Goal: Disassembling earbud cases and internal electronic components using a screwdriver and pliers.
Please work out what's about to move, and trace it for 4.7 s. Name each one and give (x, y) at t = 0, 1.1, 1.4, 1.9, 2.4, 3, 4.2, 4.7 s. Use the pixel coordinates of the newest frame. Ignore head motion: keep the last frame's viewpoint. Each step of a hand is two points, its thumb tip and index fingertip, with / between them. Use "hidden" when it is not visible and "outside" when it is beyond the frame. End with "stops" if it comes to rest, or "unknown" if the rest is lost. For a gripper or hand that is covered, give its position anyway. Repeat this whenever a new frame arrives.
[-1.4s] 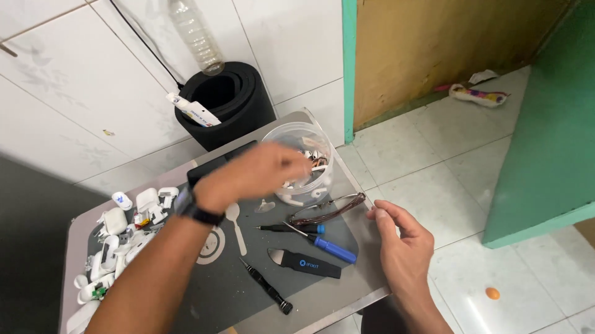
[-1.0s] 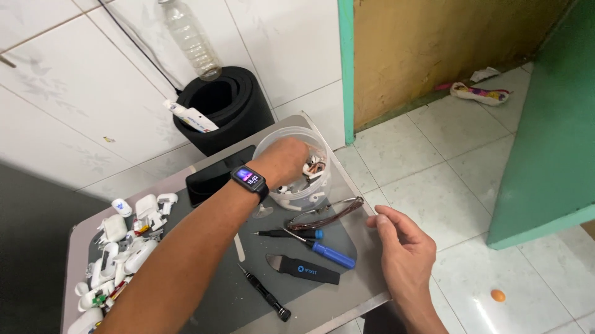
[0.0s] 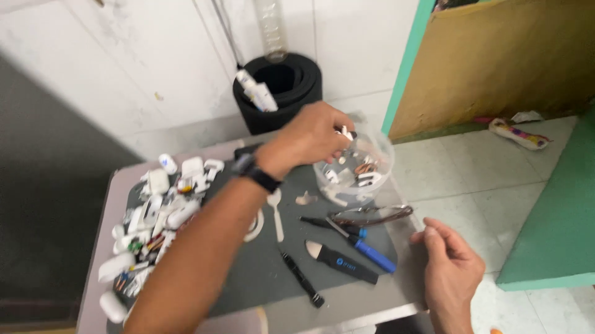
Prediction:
white earbud: (345, 134) (297, 202) stops
white earbud: hidden hidden hidden hidden hidden (321, 151) (277, 188) (276, 187)
left hand: (337, 144)/(344, 147) (344, 165)/(347, 162) (340, 163)/(338, 165) (352, 173)/(348, 164) (369, 154)/(360, 158) (342, 135)/(331, 153) (273, 192)/(281, 180) (267, 187)/(277, 182)

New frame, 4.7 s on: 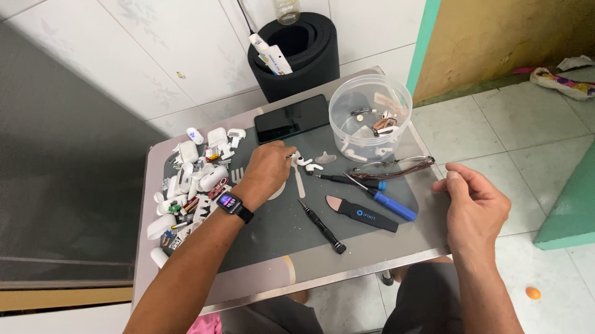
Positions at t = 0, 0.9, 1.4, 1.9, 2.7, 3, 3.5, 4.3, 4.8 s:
white earbud: (294, 156) (285, 171) (285, 171) (285, 171) (285, 171) (285, 171) (285, 171) hidden hidden
left hand: (285, 156)/(295, 151) (299, 142)/(300, 127) (358, 99)/(368, 93) (364, 99)/(373, 94) (346, 129)/(349, 131) (349, 132)/(349, 133) (359, 138)/(359, 144) (386, 137)/(375, 136) (378, 135)/(373, 134)

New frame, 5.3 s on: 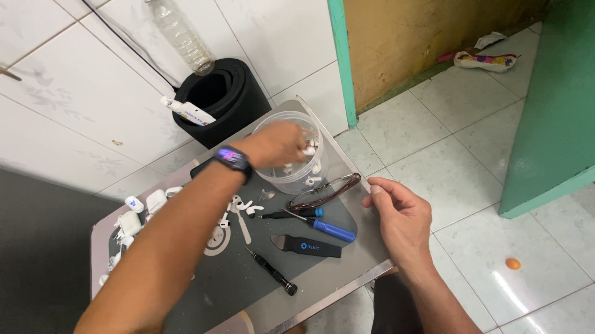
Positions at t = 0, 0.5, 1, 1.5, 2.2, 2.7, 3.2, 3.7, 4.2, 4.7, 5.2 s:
white earbud: (309, 149) (222, 213) (223, 219) stops
left hand: (300, 155)/(296, 156) (228, 214)/(222, 221) (282, 154)/(290, 150) (303, 148)/(300, 141) (315, 146)/(299, 146) (301, 139)/(297, 142) (302, 149)/(297, 150) (301, 164)/(305, 170) (298, 155)/(286, 158) (235, 264)/(233, 254) (221, 288)/(209, 267)
right hand: (375, 190)/(367, 181) (375, 191)/(366, 181) (375, 189)/(366, 179) (377, 190)/(368, 179) (376, 190)/(367, 180) (377, 190)/(368, 181) (377, 190)/(368, 181) (375, 190)/(367, 181) (376, 190)/(368, 180) (376, 188)/(369, 182) (349, 213)/(339, 200)

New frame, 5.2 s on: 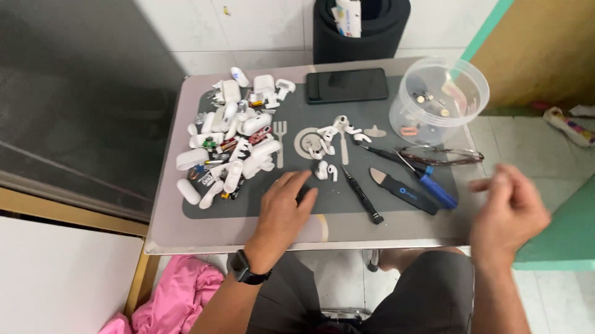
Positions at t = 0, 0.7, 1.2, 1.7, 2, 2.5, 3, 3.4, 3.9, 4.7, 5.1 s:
white earbud: (333, 172) (333, 172) (338, 159) (342, 163) stops
white earbud with gold interior: (322, 171) (320, 169) (307, 172) (317, 179) (315, 182) (317, 179) (324, 184) (325, 187) (333, 185) (339, 181) (339, 178)
white earbud speaker cap: hidden hidden hidden hidden hidden hidden hidden hidden (326, 188) (329, 193) (298, 173)
left hand: (317, 186)/(315, 164) (324, 180)/(321, 160) (307, 175)/(311, 166) (312, 176)/(316, 167) (310, 174)/(317, 166) (313, 175)/(320, 176) (324, 194)/(331, 175) (333, 194)/(338, 173) (330, 192)/(334, 177) (331, 196)/(333, 187) (295, 179)/(303, 162)
right hand: (484, 180)/(480, 166) (352, 188)/(348, 182) (332, 173)/(327, 165) (324, 184)/(321, 172) (321, 185)/(319, 175) (320, 185)/(318, 178) (333, 184)/(326, 174) (330, 192)/(327, 183) (333, 193)/(329, 177) (337, 188)/(334, 179) (337, 188)/(337, 174)

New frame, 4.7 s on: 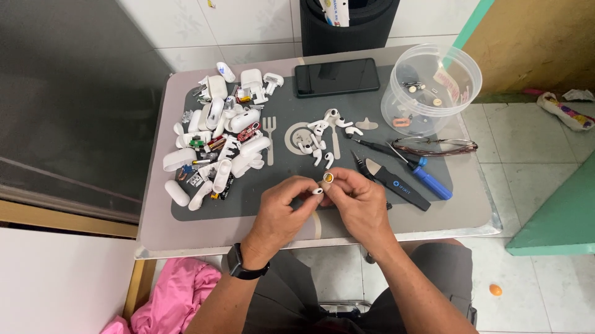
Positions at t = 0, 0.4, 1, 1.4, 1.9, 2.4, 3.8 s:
white earbud speaker cap: (317, 191) (285, 171) (292, 175) (295, 175) (297, 177) (294, 176) (315, 191)
left hand: (319, 194)/(321, 184) (282, 178)/(290, 160) (286, 178)/(294, 164) (297, 183)/(301, 166) (294, 173)/(301, 165) (282, 173)/(298, 164) (316, 201)/(316, 181)
right hand: (326, 185)/(323, 175) (326, 185)/(325, 171) (327, 185)/(325, 169) (340, 187)/(333, 171) (336, 195)/(331, 176) stops

